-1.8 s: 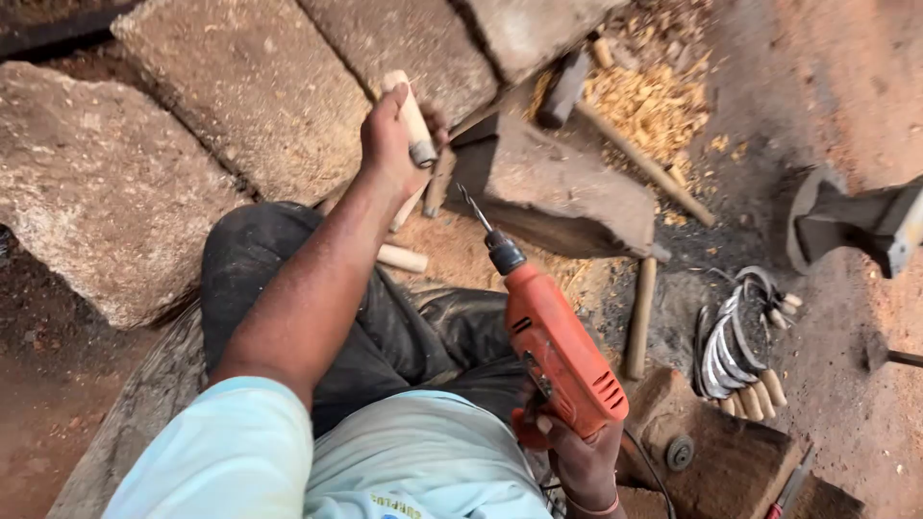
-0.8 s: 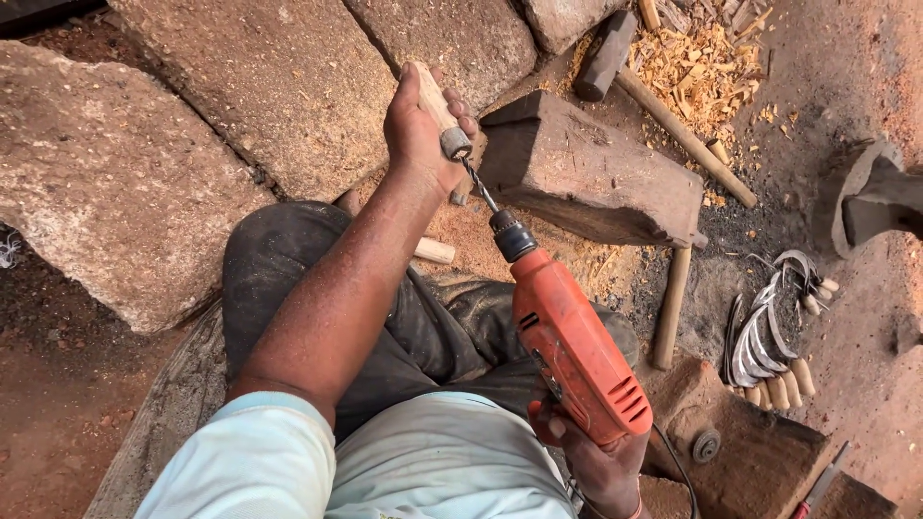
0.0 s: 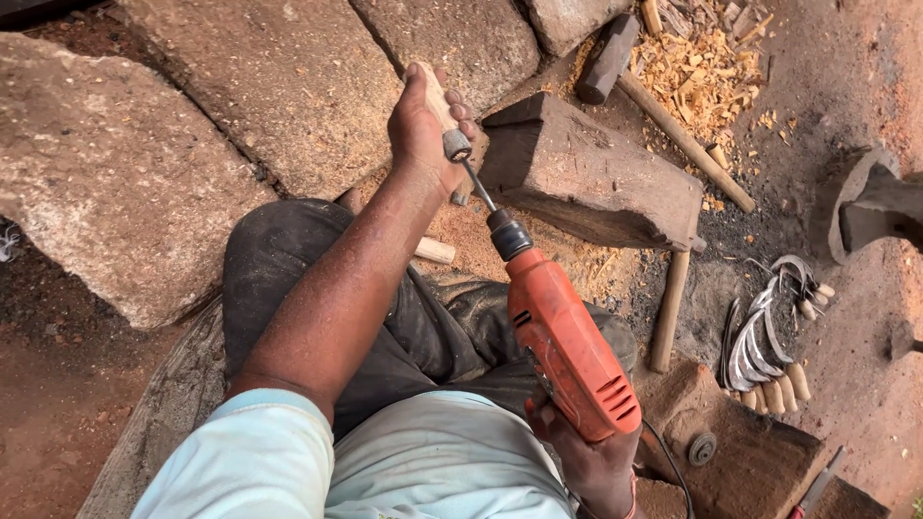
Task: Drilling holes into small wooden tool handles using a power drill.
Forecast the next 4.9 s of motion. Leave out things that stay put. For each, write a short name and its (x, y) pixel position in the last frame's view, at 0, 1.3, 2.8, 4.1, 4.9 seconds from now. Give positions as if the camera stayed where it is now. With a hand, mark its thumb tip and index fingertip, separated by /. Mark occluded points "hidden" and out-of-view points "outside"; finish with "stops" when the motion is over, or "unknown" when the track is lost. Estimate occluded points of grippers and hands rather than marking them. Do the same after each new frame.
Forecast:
orange power drill: (565, 346) (521, 351) (523, 341) (516, 330) (516, 323)
wooden handle with metal ferrule: (441, 111) (430, 119) (434, 129) (432, 125) (438, 144)
left hand: (408, 69)/(441, 72) (405, 70)/(433, 85) (420, 84)/(440, 102) (435, 92)/(436, 106) (443, 114)/(447, 124)
right hand: (550, 411)/(560, 376) (521, 413)/(561, 340) (524, 405)/(559, 334) (516, 390)/(548, 322) (523, 372)/(544, 312)

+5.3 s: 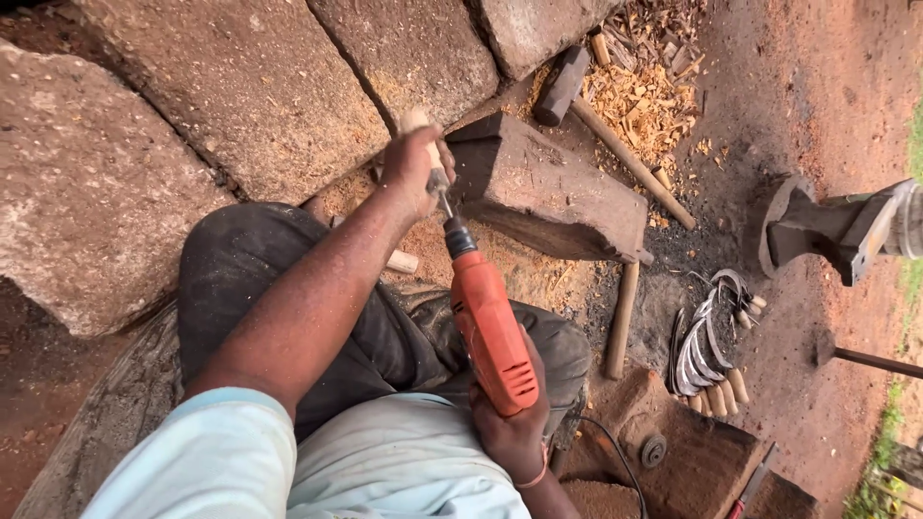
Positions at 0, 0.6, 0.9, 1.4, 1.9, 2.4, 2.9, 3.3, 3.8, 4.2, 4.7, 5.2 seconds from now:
orange power drill: (493, 332) (485, 323) (486, 315) (485, 308) (514, 316) (497, 325) (487, 308) (491, 307) (487, 301) (494, 295) (499, 310) (495, 294)
wooden handle with metal ferrule: (427, 150) (417, 167) (417, 155) (418, 154) (421, 163) (425, 172) (421, 172) (420, 166) (422, 168) (421, 174) (422, 171) (430, 168)
left hand: (438, 128)/(441, 135) (430, 148)/(430, 154) (430, 142)/(431, 143) (433, 141)/(432, 144) (437, 135)/(436, 139) (441, 153)/(440, 158) (435, 155)/(438, 161) (435, 152)/(435, 156) (437, 163)/(435, 161) (438, 161)/(436, 162) (439, 161)/(442, 162) (447, 158)/(444, 161)
right hand: (479, 386)/(503, 338) (488, 374)/(515, 315) (491, 368)/(520, 306) (489, 358)/(520, 296) (501, 378)/(499, 361) (490, 383)/(519, 323) (490, 360)/(513, 300) (494, 357)/(520, 295) (494, 348)/(518, 287) (487, 351)/(507, 298) (491, 368)/(510, 321) (497, 348)/(520, 285)

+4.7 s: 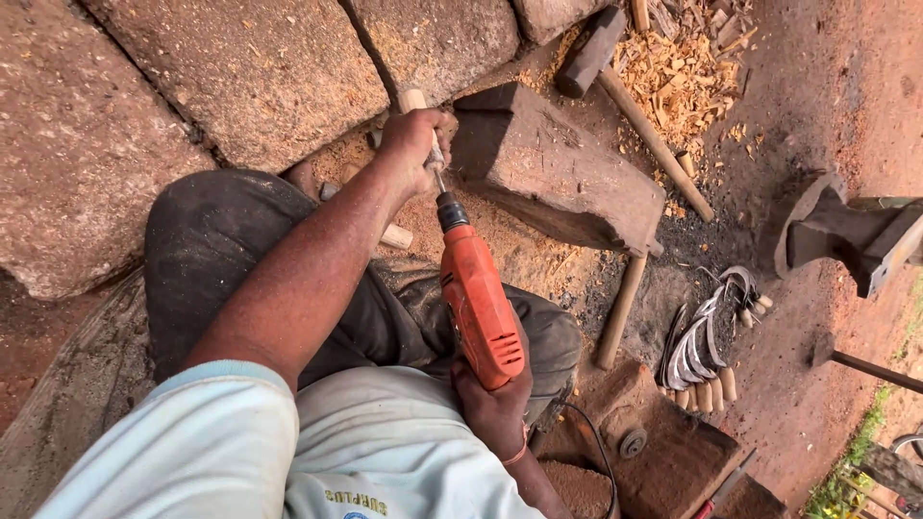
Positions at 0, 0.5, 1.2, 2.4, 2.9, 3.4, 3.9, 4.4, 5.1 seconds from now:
orange power drill: (480, 306) (479, 288) (483, 285) (487, 286) (490, 301) (484, 284) (486, 276) (474, 278) (597, 380)
wooden handle with metal ferrule: (424, 130) (434, 128) (434, 128) (438, 131) (439, 133) (441, 131) (441, 130) (429, 122) (507, 35)
left hand: (445, 121)/(449, 123) (455, 120)/(451, 123) (455, 120)/(449, 123) (459, 122)/(458, 120) (460, 126)/(461, 124) (461, 122)/(455, 125) (462, 121)/(456, 125) (450, 109)/(444, 112) (509, 59)/(507, 10)
right hand: (459, 368)/(489, 320) (470, 348)/(508, 284) (470, 339)/(513, 279) (463, 342)/(496, 295) (465, 357)/(503, 305) (463, 335)/(503, 280) (468, 327)/(508, 269) (459, 340)/(502, 279) (553, 441)/(569, 393)

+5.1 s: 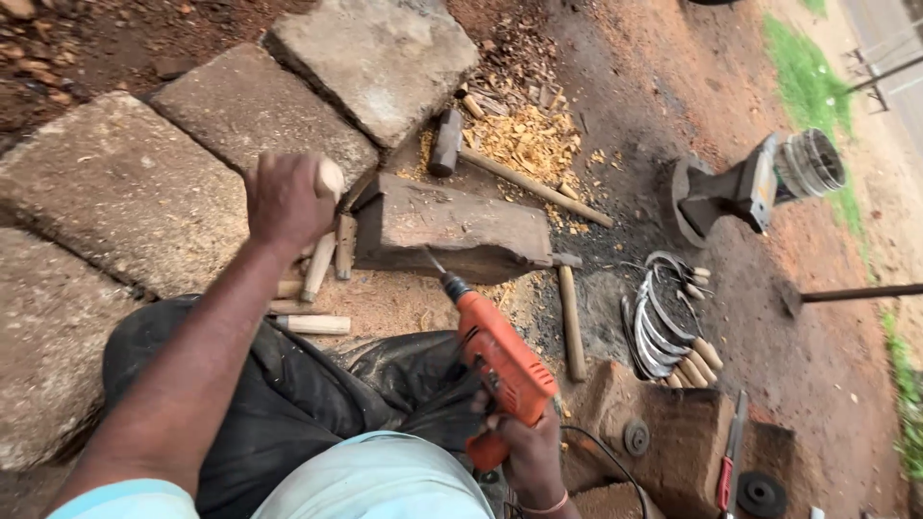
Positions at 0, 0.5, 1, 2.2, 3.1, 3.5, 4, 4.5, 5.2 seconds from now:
orange power drill: (505, 358) (495, 351) (461, 359) (471, 362) (447, 353) (444, 351) (445, 346) (432, 350) (424, 355)
wooden handle with metal ferrule: (314, 174) (343, 216) (319, 233) (339, 255) (327, 244) stops
left hand: (324, 186)/(306, 162) (342, 219)/(351, 204) (289, 204)/(319, 215) (331, 222)/(342, 234) (304, 221)/(325, 227) (305, 223)/(326, 229) (306, 225)/(328, 231) (316, 223)/(327, 232) (325, 222)/(331, 229)
right hand: (495, 425)/(492, 381) (488, 420)/(483, 378) (464, 432)/(461, 387) (470, 434)/(465, 387) (451, 421)/(446, 390) (446, 415)/(445, 386) (446, 406)/(445, 381) (434, 405)/(452, 343) (435, 406)/(448, 341)

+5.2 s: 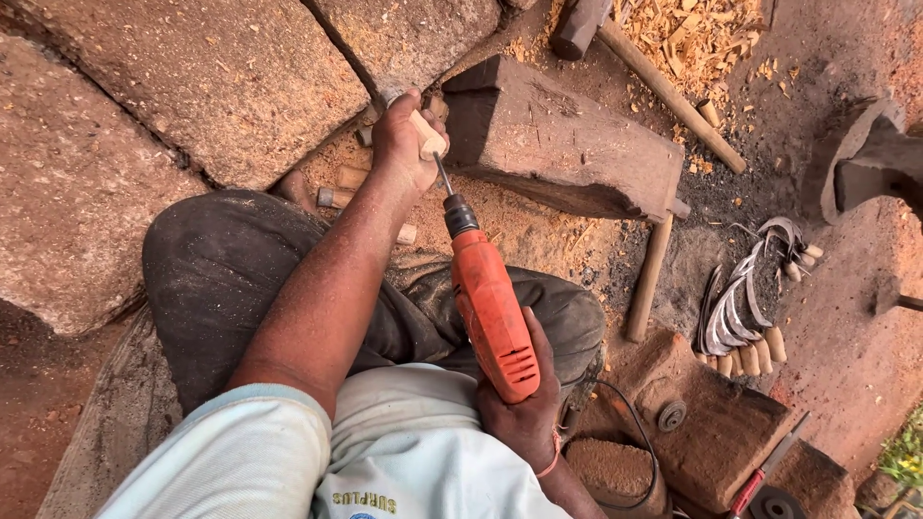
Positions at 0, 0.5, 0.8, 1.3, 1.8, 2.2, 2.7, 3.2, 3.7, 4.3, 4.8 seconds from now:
orange power drill: (493, 316) (499, 311) (504, 305) (498, 306) (499, 302) (500, 301) (500, 300) (499, 298) (498, 295) (482, 307) (512, 318)
left hand: (415, 92)/(419, 103) (413, 94)/(417, 103) (410, 94)/(413, 103) (407, 92)/(410, 99) (407, 95)/(410, 101) (409, 96)/(411, 102) (409, 97)/(413, 102) (410, 99)/(412, 104) (410, 98)/(412, 104) (432, 110)/(434, 114) (416, 82)/(419, 88)
right hand: (489, 375)/(527, 313) (505, 372)/(534, 302) (512, 365)/(540, 295) (509, 364)/(537, 295) (513, 359)/(537, 290) (517, 362)/(537, 288) (516, 360)/(537, 286) (516, 356)/(535, 283) (515, 353)/(536, 281) (495, 361)/(522, 300) (503, 386)/(538, 319)

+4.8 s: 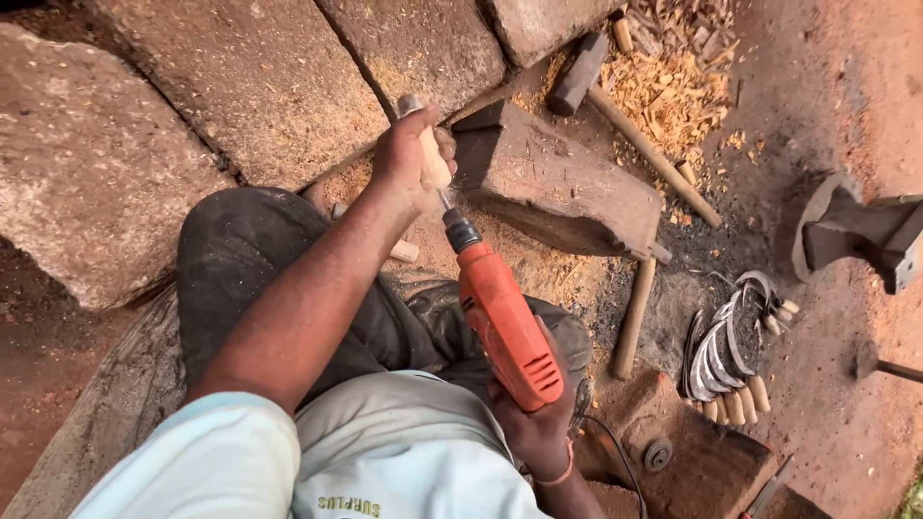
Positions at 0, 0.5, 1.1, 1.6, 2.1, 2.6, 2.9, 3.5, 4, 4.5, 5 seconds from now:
orange power drill: (508, 324) (504, 326) (506, 326) (501, 320) (509, 312) (511, 309) (504, 305) (520, 291) (510, 303) (488, 292) (511, 277)
wooden handle with metal ferrule: (425, 143) (436, 145) (431, 138) (433, 136) (424, 134) (422, 135) (426, 135) (429, 126) (437, 122) (443, 123) (433, 113)
left hand: (437, 108)/(437, 115) (452, 119)/(453, 121) (444, 111)/(443, 118) (444, 109)/(438, 111) (435, 107)/(430, 108) (430, 108)/(425, 111) (436, 111)/(430, 112) (439, 97)/(439, 105) (448, 93)/(443, 103) (463, 108)/(455, 109) (448, 90)/(442, 92)
right hand: (496, 388)/(531, 326) (489, 386)/(530, 327) (497, 389)/(538, 326) (504, 380)/(536, 315) (500, 367)/(537, 308) (510, 369)/(543, 302) (510, 364)/(539, 295) (502, 356)/(507, 332) (491, 358)/(514, 314) (490, 342)/(523, 280) (492, 341)/(507, 302)

